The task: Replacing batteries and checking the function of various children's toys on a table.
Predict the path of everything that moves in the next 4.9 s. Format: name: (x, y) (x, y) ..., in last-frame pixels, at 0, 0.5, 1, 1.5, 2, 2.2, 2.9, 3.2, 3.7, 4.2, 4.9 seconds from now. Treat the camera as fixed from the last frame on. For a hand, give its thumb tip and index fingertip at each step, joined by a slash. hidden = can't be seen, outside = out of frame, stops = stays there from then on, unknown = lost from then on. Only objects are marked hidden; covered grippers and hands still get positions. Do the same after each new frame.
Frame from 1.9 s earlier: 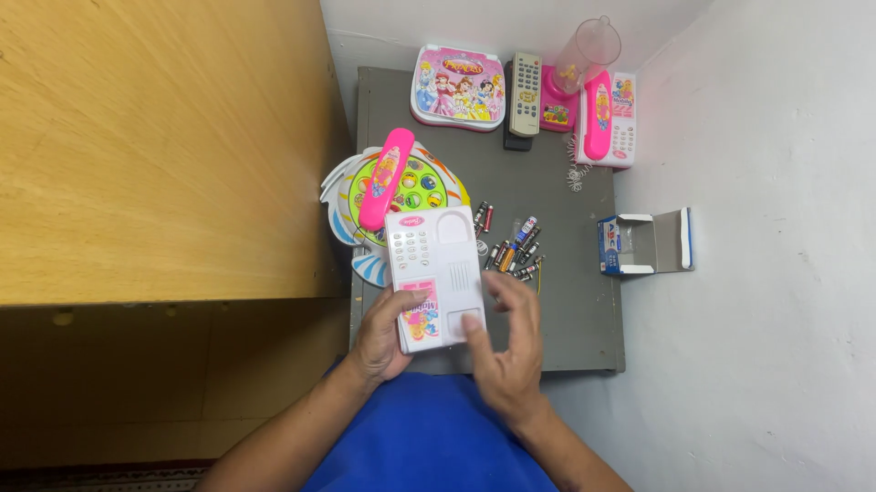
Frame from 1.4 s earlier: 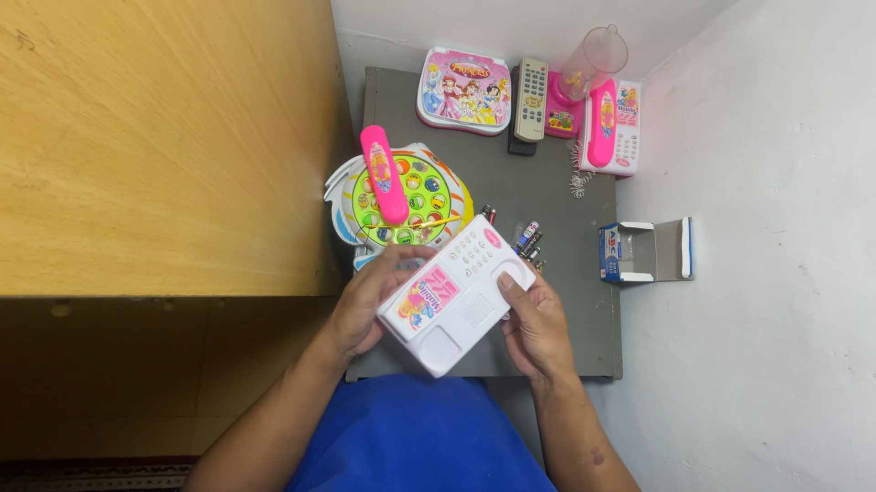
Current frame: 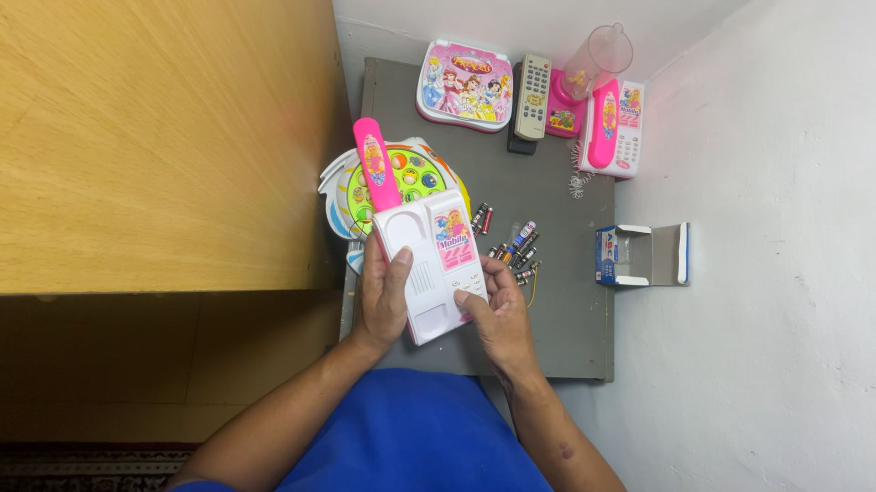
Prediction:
white and pink toy phone base: (431, 267) (430, 272) (434, 318) (413, 205) (471, 233) (417, 209) (505, 270) (565, 273) (666, 263) (695, 248) (645, 272)
pink toy phone handset: (375, 164) (375, 164) (360, 161) (581, 164) (460, 329) (445, 347) (417, 349) (441, 332) (412, 337) (394, 334) (419, 284)
left hand: (404, 253)/(408, 224) (401, 265)/(402, 228) (424, 351)/(434, 305) (369, 234)/(358, 191) (432, 227)/(441, 207) (381, 214)/(386, 190) (478, 261)/(484, 234) (457, 354)/(453, 304) (416, 346)/(420, 316) (402, 329)/(416, 288) (414, 293)/(442, 266)
right hand: (459, 293)/(468, 258) (502, 261)/(478, 253) (349, 206)/(387, 164) (580, 192)/(556, 176) (451, 372)/(468, 327) (456, 376)/(462, 335) (510, 291)/(509, 266) (575, 287)/(569, 268) (669, 280)/(669, 263) (688, 267)/(695, 251) (655, 284)/(650, 271)

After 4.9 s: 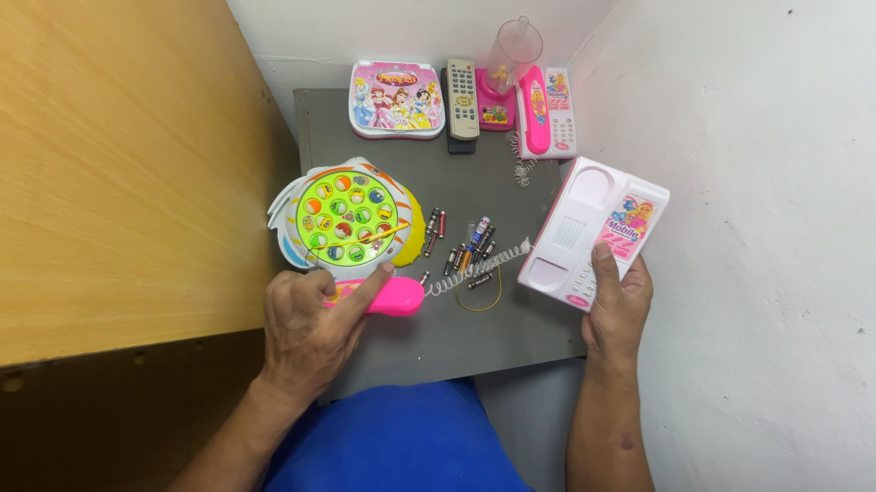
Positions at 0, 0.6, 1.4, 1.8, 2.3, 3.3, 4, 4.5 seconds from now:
white and pink toy phone base: (594, 235) (579, 245) (504, 255) (486, 260) (466, 267) (334, 131) (308, 116) (305, 120)
pink toy phone handset: (363, 295) (351, 285) (436, 268) (453, 258) (454, 267) (313, 124) (286, 112) (284, 117)
left hand: (368, 305)/(383, 273) (341, 310)/(346, 272) (426, 296)/(424, 257) (447, 288)/(437, 257) (419, 259)/(450, 263) (311, 140)/(313, 136) (286, 129)/(275, 136) (278, 143)/(268, 146)
right hand: (604, 245)/(600, 233) (591, 257)/(586, 243) (507, 263)/(501, 247) (492, 266)/(485, 251) (503, 257)/(470, 259) (495, 289)/(484, 282) (478, 287)/(468, 284) (472, 287)/(462, 284)

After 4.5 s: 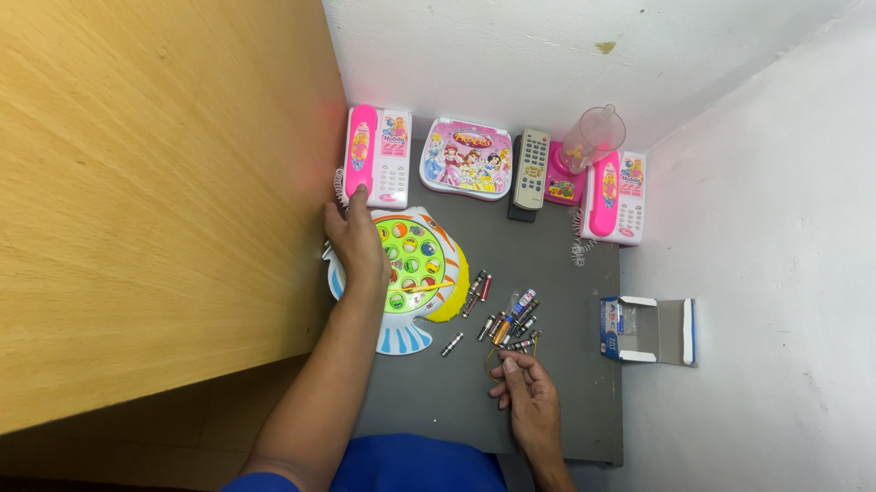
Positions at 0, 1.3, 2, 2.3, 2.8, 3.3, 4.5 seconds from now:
yellow toy fishing rod: (427, 288) (427, 288) (427, 288) (427, 288) (429, 291) (522, 280) (532, 293)
left hand: (358, 186)/(347, 182) (485, 289)/(481, 250) (418, 397)/(399, 398) (424, 404)/(405, 398) (424, 403)/(404, 396) (412, 375)/(391, 340) (416, 360)/(402, 332)
right hand: (509, 363)/(499, 355) (495, 375)/(498, 372) (487, 381)/(502, 379) (472, 348)/(495, 316) (464, 307)/(460, 291) (553, 316)/(560, 311) (393, 286)/(403, 281)

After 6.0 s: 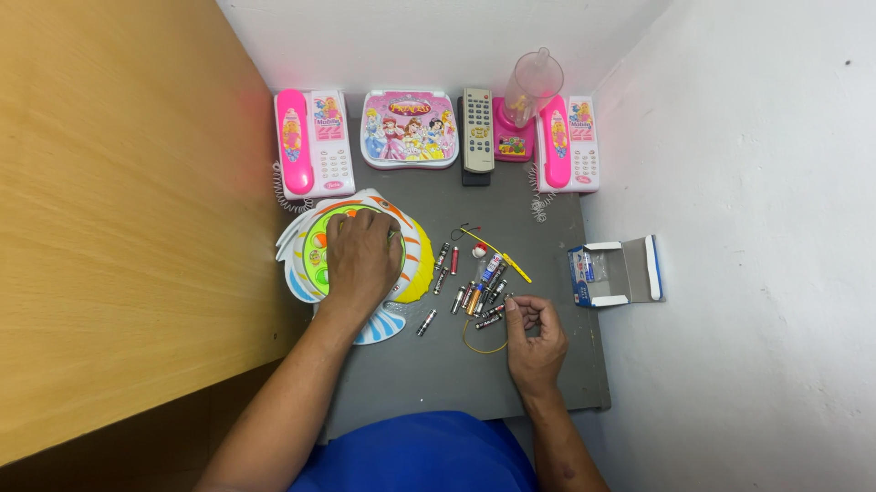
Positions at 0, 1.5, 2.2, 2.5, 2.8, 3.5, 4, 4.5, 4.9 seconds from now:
small blue toy fish: hidden (400, 238) (492, 271) (470, 261) (469, 251) stops
left hand: (396, 238)/(394, 227) (400, 247)/(394, 231) (393, 279)/(390, 273) (339, 309)/(334, 296) (339, 303)/(333, 298) (332, 294)/(327, 282) (339, 303)/(331, 293) (339, 303)/(334, 290) (342, 304)/(339, 291)
right hand: (510, 303)/(515, 300) (486, 301)/(492, 295) (471, 280)/(479, 260) (456, 277)/(470, 248) (417, 289)/(424, 268) (393, 300)/(398, 282) (354, 304)/(348, 286) (349, 294)/(345, 277) (349, 302)/(350, 286)

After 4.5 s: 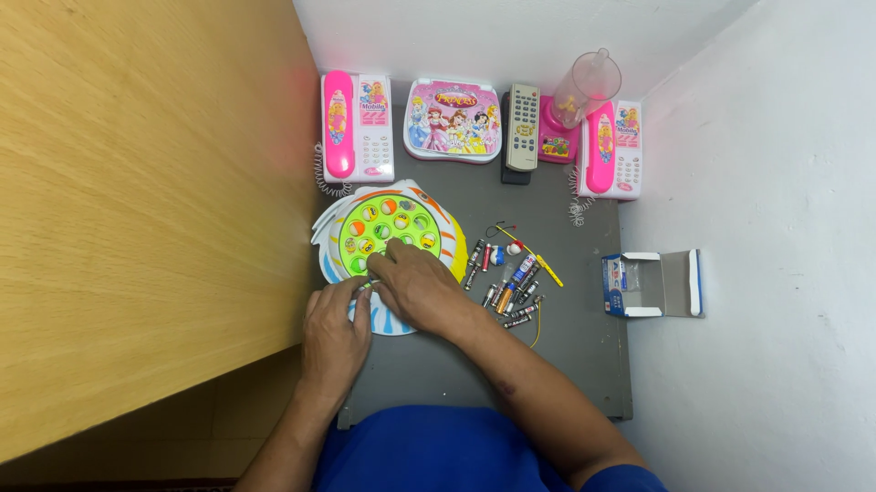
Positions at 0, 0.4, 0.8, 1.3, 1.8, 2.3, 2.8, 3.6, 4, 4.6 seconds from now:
small blue toy fish: hidden hidden hidden (451, 280) (468, 277) (484, 275) stops
small green toy fish: (396, 286) (396, 286) (396, 286) (396, 286) (396, 286) (396, 286) (396, 286) (456, 282) (486, 281) hidden
left hand: (366, 294)/(363, 280) (369, 295)/(367, 281) (370, 297)/(372, 288) (384, 299)/(381, 287) (385, 295)/(386, 284) (390, 300)/(390, 288) (391, 303)/(385, 285) (387, 302)/(387, 282) (395, 290)/(391, 278) (407, 288)/(404, 274)
right hand: (378, 286)/(376, 268) (377, 293)/(380, 278) (383, 301)/(387, 288) (444, 296)/(449, 275) (449, 295)/(450, 279) (411, 305)/(405, 282) (406, 307)/(407, 285) (398, 308)/(405, 291) (478, 289)/(482, 273) (468, 295)/(477, 271)

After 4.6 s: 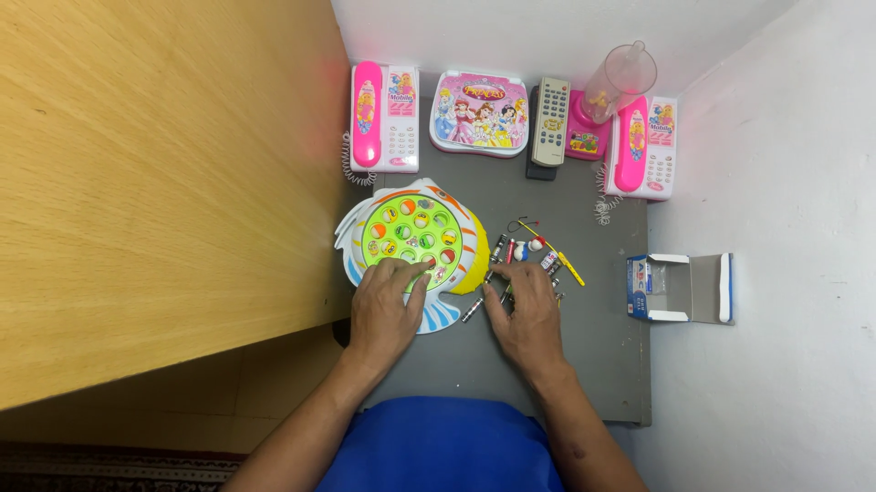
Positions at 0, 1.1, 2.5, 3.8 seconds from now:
left hand: (426, 280)/(425, 266) (391, 304)/(336, 276) (399, 290)/(388, 266) (414, 292)/(394, 268)
right hand: (487, 290)/(498, 267) (445, 293)/(462, 259) (445, 286)/(455, 266) (452, 258)/(457, 229)

